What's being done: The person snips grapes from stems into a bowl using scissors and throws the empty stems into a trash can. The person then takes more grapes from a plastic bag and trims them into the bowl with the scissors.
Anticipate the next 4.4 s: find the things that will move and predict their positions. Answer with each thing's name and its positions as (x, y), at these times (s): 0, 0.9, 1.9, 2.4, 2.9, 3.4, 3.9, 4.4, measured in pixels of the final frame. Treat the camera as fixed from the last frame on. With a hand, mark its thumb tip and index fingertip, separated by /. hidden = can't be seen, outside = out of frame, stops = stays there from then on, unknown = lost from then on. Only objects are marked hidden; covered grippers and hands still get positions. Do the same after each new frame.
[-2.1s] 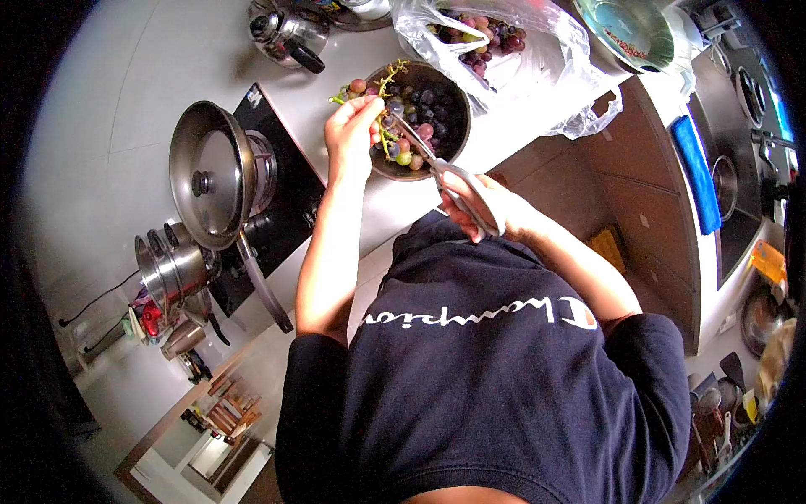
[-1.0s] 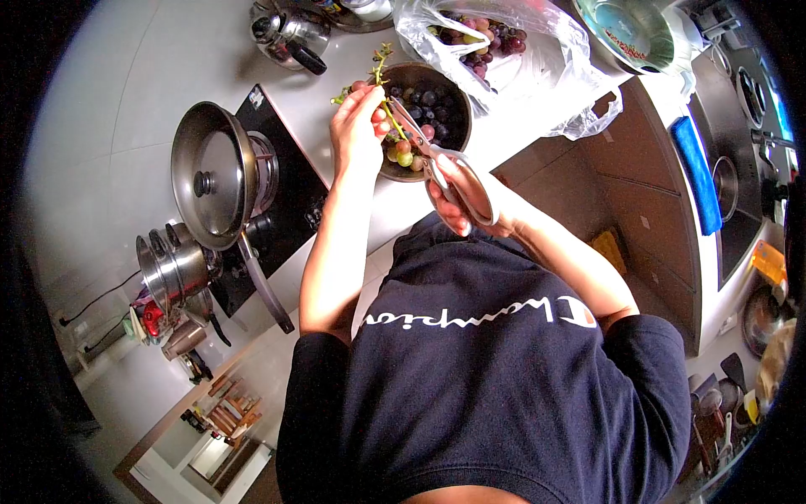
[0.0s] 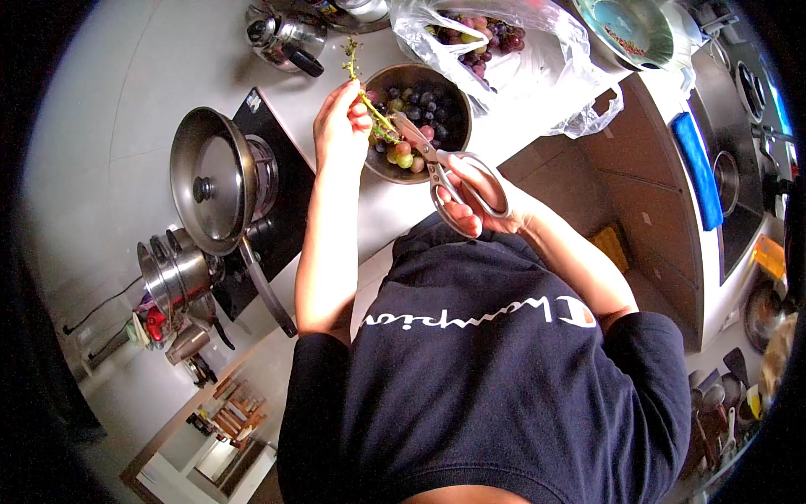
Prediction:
grey-handled kitchen scissors: (437, 164) (564, 244) (564, 386) (494, 256) (400, 150) (387, 110) (390, 128) (398, 125)
thin grape stem with few grapes: (363, 96) (550, 149) hidden hidden hidden hidden hidden hidden
grape bunch with thick green stem: (395, 144) (395, 144) (395, 144) (395, 144) (395, 144) (333, 85) (327, 84) (326, 87)
left hand: (352, 84)/(355, 83) (545, 148)/(545, 139) (591, 348)/(585, 348) (420, 162)/(428, 156) (321, 75)/(327, 73) (331, 65)/(333, 60) (327, 70)/(331, 65) (328, 71)/(331, 66)
right hand: (451, 155)/(453, 198) (551, 248)/(538, 260) (559, 384)/(552, 382) (480, 270)/(476, 264) (393, 165)/(400, 179) (393, 107)/(393, 145) (390, 135)/(403, 163) (396, 132)/(406, 164)

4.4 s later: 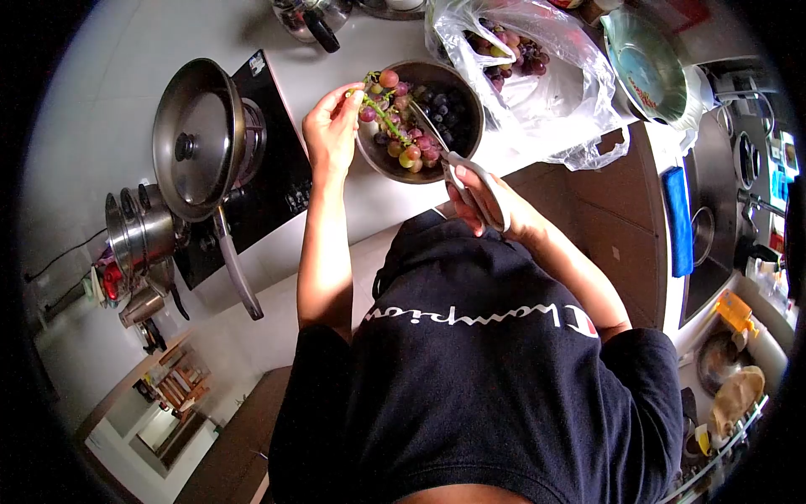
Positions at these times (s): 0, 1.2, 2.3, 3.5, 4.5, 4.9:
grey-handled kitchen scissors: (451, 160) (435, 146) (443, 146) (429, 177) (432, 153) (431, 153)
left hand: (360, 93)/(362, 86) (379, 107)/(377, 93) (365, 103)/(371, 91) (351, 109)/(356, 95) (358, 115)/(365, 101) (360, 112)/(365, 98)
right hand: (454, 170)/(458, 202) (450, 140)/(438, 190) (463, 140)/(446, 184) (445, 178)/(442, 219) (443, 151)/(443, 195) (438, 158)/(444, 197)

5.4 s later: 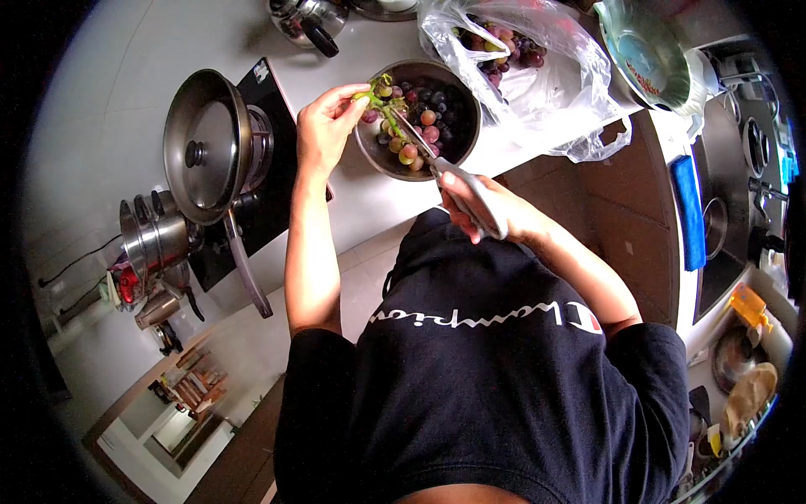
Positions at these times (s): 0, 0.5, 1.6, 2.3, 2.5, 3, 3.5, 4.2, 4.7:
grey-handled kitchen scissors: (438, 166) (443, 142) (470, 175) (468, 174) (470, 174) (457, 161) (451, 154) (439, 152) (442, 150)
grape bunch with thick green stem: (393, 123) (398, 128) (394, 122) (396, 114) (393, 115) (372, 111) (370, 106) (372, 105) (378, 107)
left hand: (365, 100)/(366, 83) (384, 91)/(378, 80) (376, 83)/(371, 75) (397, 115)/(387, 123) (393, 119)/(391, 127) (376, 114)/(376, 112) (370, 113)/(373, 101) (368, 111)/(374, 100) (380, 113)/(383, 100)
right hand: (443, 176)/(451, 208) (452, 170)/(481, 151) (468, 192)/(476, 205) (468, 192)/(474, 208) (470, 192)/(479, 210) (460, 179)/(465, 197) (458, 167)/(462, 192) (448, 162)/(453, 198) (454, 155)/(460, 193)

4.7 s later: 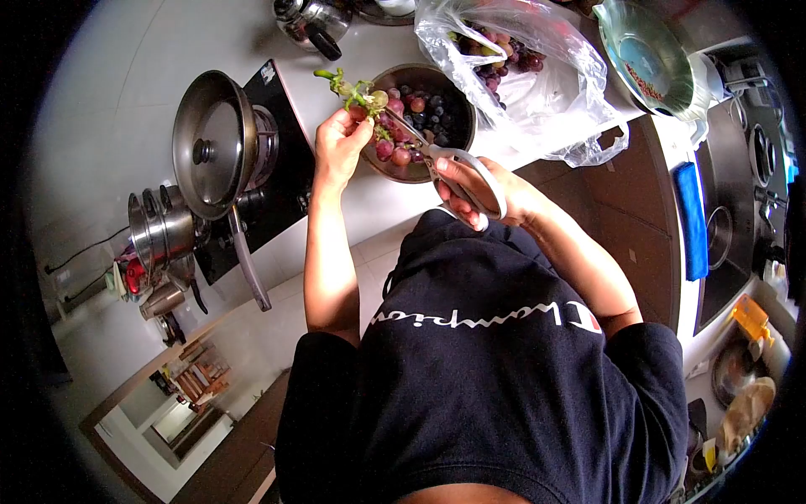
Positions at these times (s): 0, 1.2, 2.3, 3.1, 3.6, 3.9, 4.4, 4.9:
right hand: (441, 159)/(449, 196) (433, 180)/(449, 201) (464, 135)/(451, 186) (442, 164)/(442, 209) (442, 170)/(449, 204) (448, 160)/(447, 204) (443, 156)/(445, 197) (447, 152)/(448, 198)

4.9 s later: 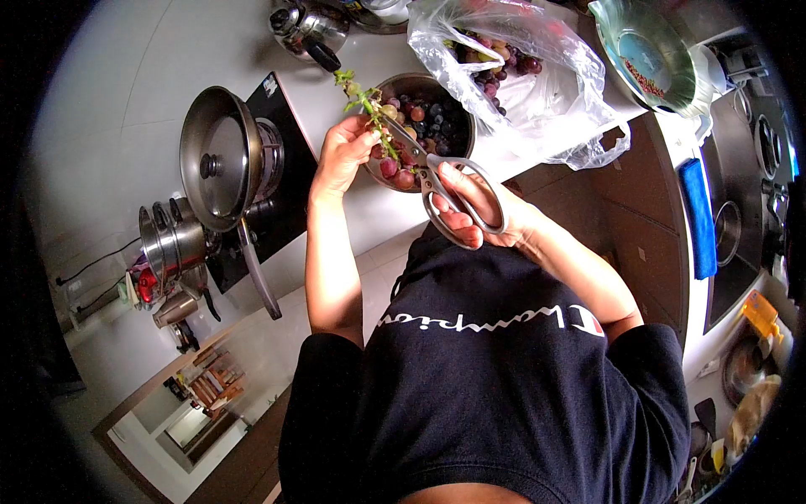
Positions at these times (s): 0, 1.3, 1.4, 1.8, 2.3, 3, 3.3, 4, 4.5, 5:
grey-handled kitchen scissors: (426, 164) (428, 167) (429, 165) (454, 163) (448, 150) (446, 152) (451, 149) (426, 160) (430, 177) (412, 166)
grape bunch with thick green stem: (373, 113) (372, 116) (372, 116) (368, 119) (369, 112) (370, 110) (363, 106) (361, 101) (349, 98) (353, 99)
left hand: (379, 132)/(385, 117) (372, 121)/(376, 115) (369, 122)/(374, 116) (361, 123)/(366, 112) (365, 119)/(370, 106) (366, 118)/(371, 105) (359, 113)/(362, 103) (366, 110)/(367, 96) (356, 104)/(354, 98) (359, 99)/(355, 101)
right hand: (442, 164)/(445, 209) (429, 179)/(443, 210) (431, 180)/(448, 210) (455, 181)/(472, 198) (455, 162)/(491, 182) (452, 166)/(482, 185) (450, 165)/(472, 190) (429, 167)/(446, 207) (428, 192)/(440, 214) (415, 172)/(420, 209)

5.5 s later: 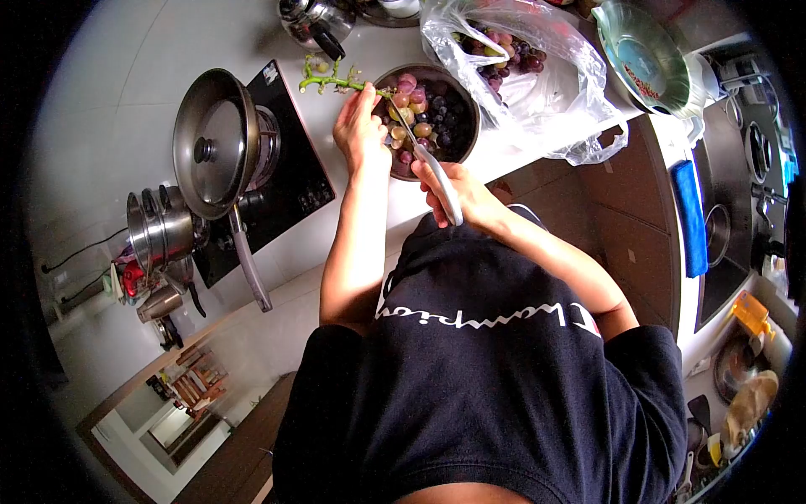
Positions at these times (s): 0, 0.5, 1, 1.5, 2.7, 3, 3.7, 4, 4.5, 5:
grey-handled kitchen scissors: (421, 152) (428, 154) (427, 141) (449, 141) (449, 143) (457, 136) (434, 152) (434, 150) (442, 150) (447, 147)
grape bunch with thick green stem: (359, 87) (351, 88) (347, 90) (352, 90) (347, 94) (346, 95) (343, 99) (344, 97) (336, 99) (343, 96)
right hand: (417, 161)/(428, 193) (424, 163)/(434, 194) (425, 152)/(436, 185) (450, 169)/(482, 162) (448, 164)/(474, 172) (453, 155)/(467, 178) (432, 164)/(445, 193) (432, 164)/(448, 194) (439, 163)/(455, 185) (444, 165)/(471, 172)

